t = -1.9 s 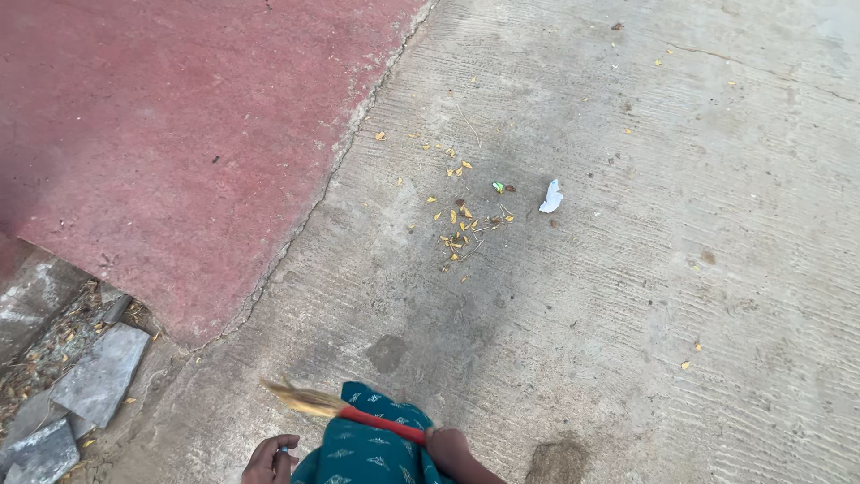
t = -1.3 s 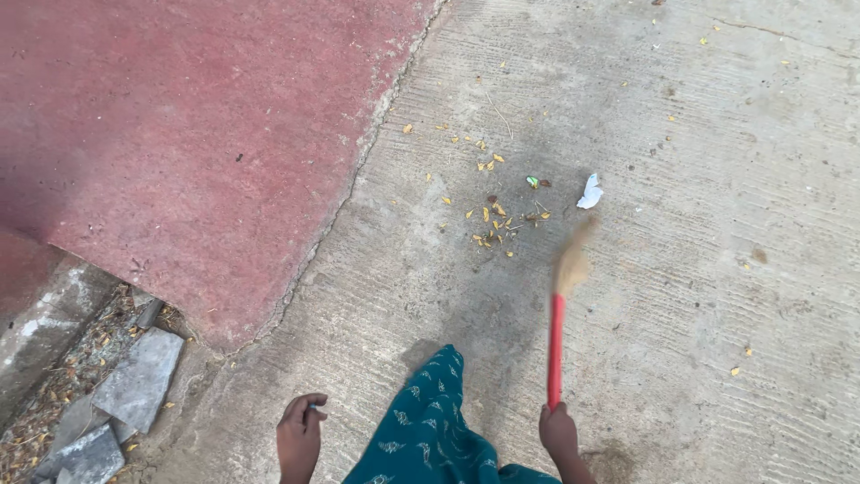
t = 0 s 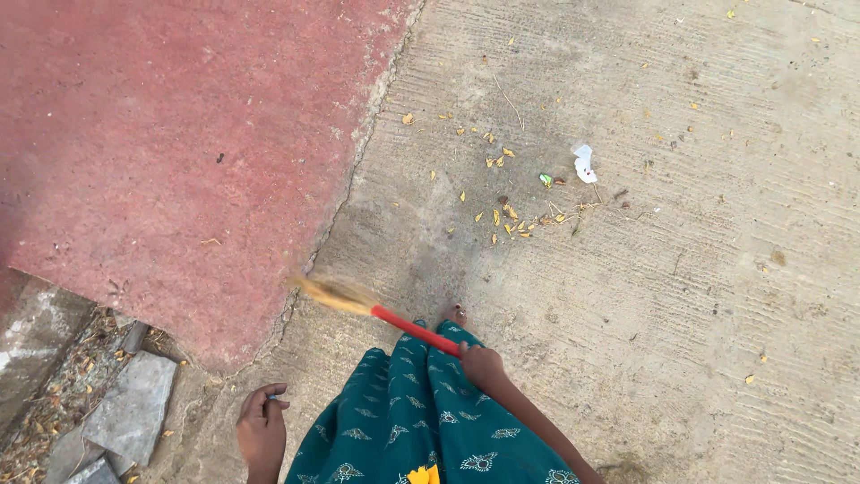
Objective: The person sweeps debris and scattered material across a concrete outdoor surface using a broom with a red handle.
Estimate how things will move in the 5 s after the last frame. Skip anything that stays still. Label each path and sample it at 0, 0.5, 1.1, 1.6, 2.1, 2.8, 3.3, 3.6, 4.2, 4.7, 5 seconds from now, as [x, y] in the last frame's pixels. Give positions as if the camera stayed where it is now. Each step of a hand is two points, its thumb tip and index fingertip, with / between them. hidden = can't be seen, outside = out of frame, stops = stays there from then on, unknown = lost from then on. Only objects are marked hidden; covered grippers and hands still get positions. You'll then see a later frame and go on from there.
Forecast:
grass broom with red handle: [384, 315] [633, 278] [434, 220] [628, 219] [395, 170] [548, 129] [372, 134] [481, 91] [432, 58] [455, 18] outside
left hand: [271, 402]/[282, 390] [306, 283]/[319, 277] [343, 212]/[354, 208] [333, 174]/[342, 169] [344, 123]/[353, 120] [304, 98]/[312, 95] [286, 79]/[293, 77] [283, 58]/[289, 57] [328, 10]/[335, 9] [340, 2]/[346, 1] outside
right hand: [465, 360]/[471, 349] [592, 311]/[597, 327] [497, 258]/[495, 251] [589, 249]/[580, 274] [457, 207]/[460, 208] [519, 163]/[514, 176] [442, 148]/[446, 150] [496, 135]/[508, 144] [478, 96]/[487, 100] [489, 46]/[497, 49] [482, 39]/[488, 40]

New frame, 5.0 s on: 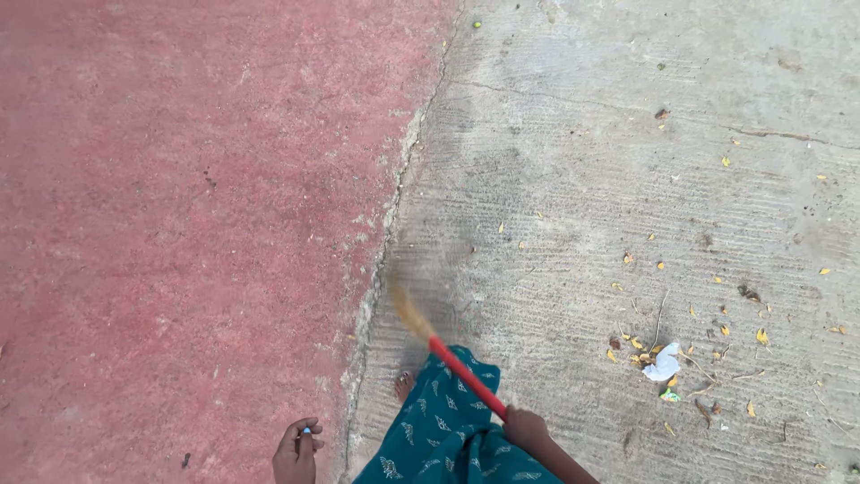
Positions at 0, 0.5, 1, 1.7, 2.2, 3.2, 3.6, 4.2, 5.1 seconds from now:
grass broom with red handle: [439, 348] [420, 314] [413, 316] [504, 349] [630, 418] [616, 303] [458, 225] [654, 217] [638, 154]
left hand: [306, 425]/[314, 414] [309, 338]/[318, 331] [307, 338]/[318, 332] [345, 375]/[355, 368] [351, 410]/[363, 401] [364, 285]/[373, 281] [381, 235]/[389, 232] [403, 169]/[409, 168] [430, 137]/[436, 137]
right hand: [499, 422]/[506, 415] [488, 340]/[487, 334] [466, 366]/[475, 364] [531, 457]/[546, 454] outside [589, 340]/[598, 353] [512, 285]/[519, 280] [614, 245]/[620, 261] [612, 175]/[610, 188]

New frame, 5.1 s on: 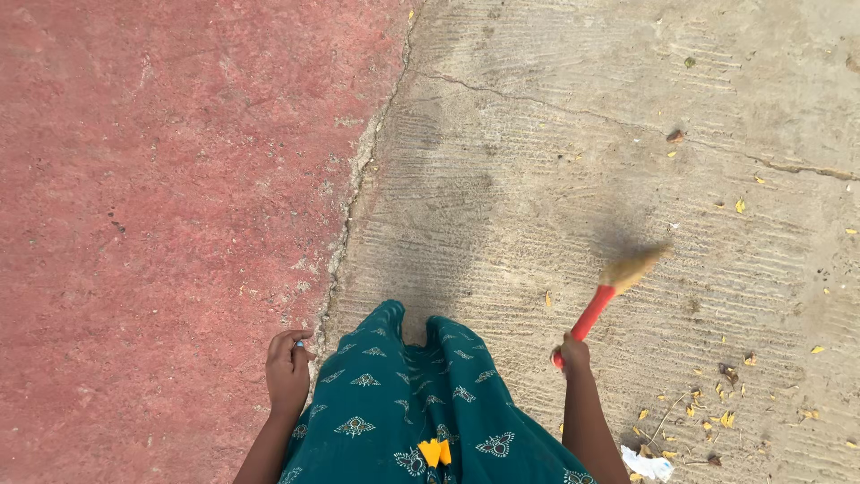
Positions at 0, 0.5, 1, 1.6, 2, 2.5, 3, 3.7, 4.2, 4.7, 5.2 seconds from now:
grass broom with red handle: [602, 296] [427, 287] [664, 389] [446, 214] [652, 209] [441, 127] [662, 87] outside outside outside outside
left hand: [297, 346]/[310, 335] [327, 314]/[337, 306] [343, 286]/[354, 281] [376, 172]/[387, 170] [351, 140]/[361, 142] [346, 97]/[357, 95] [356, 15]/[366, 15] outside outside outside outside
right hand: [565, 320]/[562, 333] [500, 370]/[502, 362] [603, 394]/[597, 405] [501, 279]/[507, 280] [599, 225]/[585, 251] [513, 156]/[515, 154] [619, 101]/[611, 119] [567, 32]/[572, 37] outside/[597, 6] outside outside

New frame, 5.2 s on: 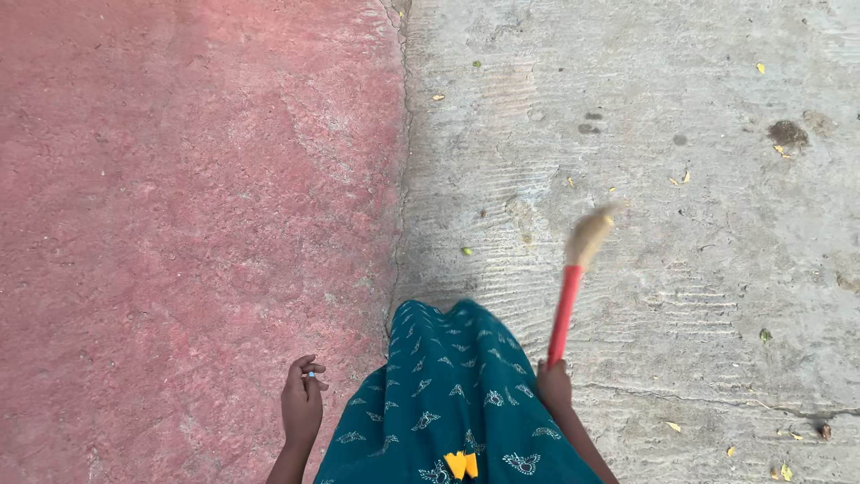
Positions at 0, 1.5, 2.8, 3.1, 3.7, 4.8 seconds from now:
grass broom with red handle: [571, 280] [620, 180] [493, 4] [450, 27] outside outside
left hand: [311, 376]/[312, 357] [367, 175]/[371, 169] [367, 22]/[376, 25] outside outside outside
right hand: [540, 354]/[558, 359] [587, 220]/[595, 233] [499, 65]/[508, 68] [491, 57]/[498, 58] outside/[541, 1] outside

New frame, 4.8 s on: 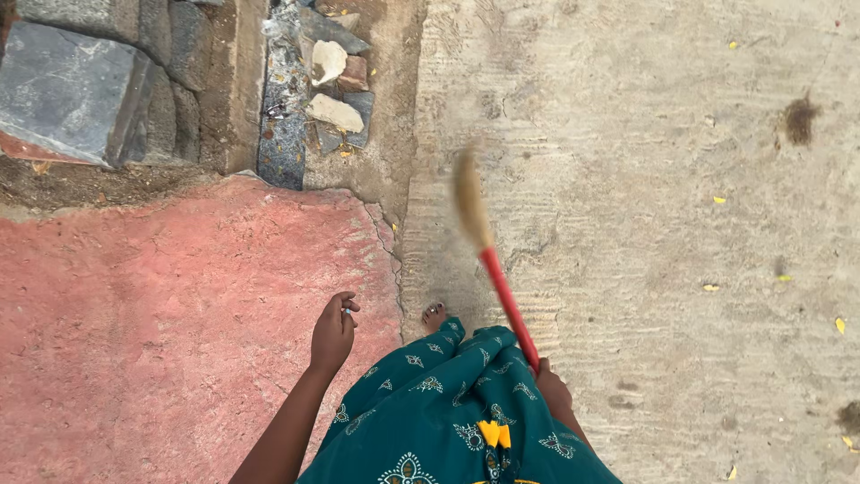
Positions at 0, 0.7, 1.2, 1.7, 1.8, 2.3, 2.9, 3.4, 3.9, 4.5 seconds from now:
grass broom with red handle: [490, 261] [537, 193] [539, 166] [628, 77] [549, 61] [622, 50] outside outside outside outside
left hand: [346, 313]/[353, 297] [301, 302]/[306, 288] [360, 197]/[365, 190] [434, 85]/[438, 79] [447, 77]/[450, 71] outside outside outside outside outside
right hand: [525, 366]/[540, 362] [521, 279]/[537, 288] [568, 236]/[576, 241] [594, 159]/[611, 167] [576, 144]/[585, 148] [633, 105]/[641, 118] outside outside/[662, 8] outside outside

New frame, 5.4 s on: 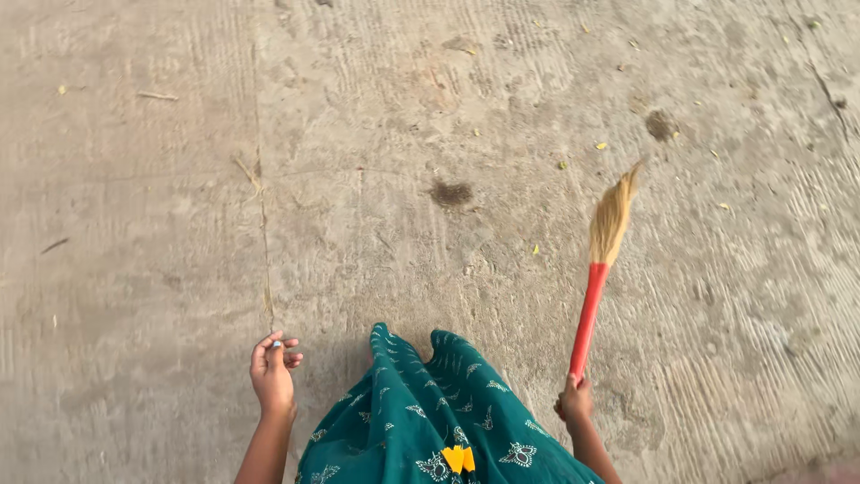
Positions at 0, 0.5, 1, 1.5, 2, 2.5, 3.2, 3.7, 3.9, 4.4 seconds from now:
grass broom with red handle: [597, 274] [487, 314] [568, 304] [535, 277] [691, 273] [629, 245] [803, 325] [653, 164] [742, 172] [768, 227]
left hand: [276, 345]/[280, 335] [285, 298]/[290, 290] [292, 273]/[298, 264] [333, 228]/[333, 222] [492, 161]/[489, 150] [542, 154]/[539, 145] [640, 118]/[640, 112] [685, 79]/[686, 74] [727, 66]/[729, 60] [746, 66]/[746, 62]
right hand: [569, 367]/[568, 373] [455, 356]/[462, 357] [544, 409]/[559, 405] [518, 323]/[526, 323] [659, 354]/[679, 354] [623, 300]/[626, 305] [751, 332]/[743, 340] [696, 244]/[696, 233] [752, 257]/[762, 252] [752, 255]/[749, 265]

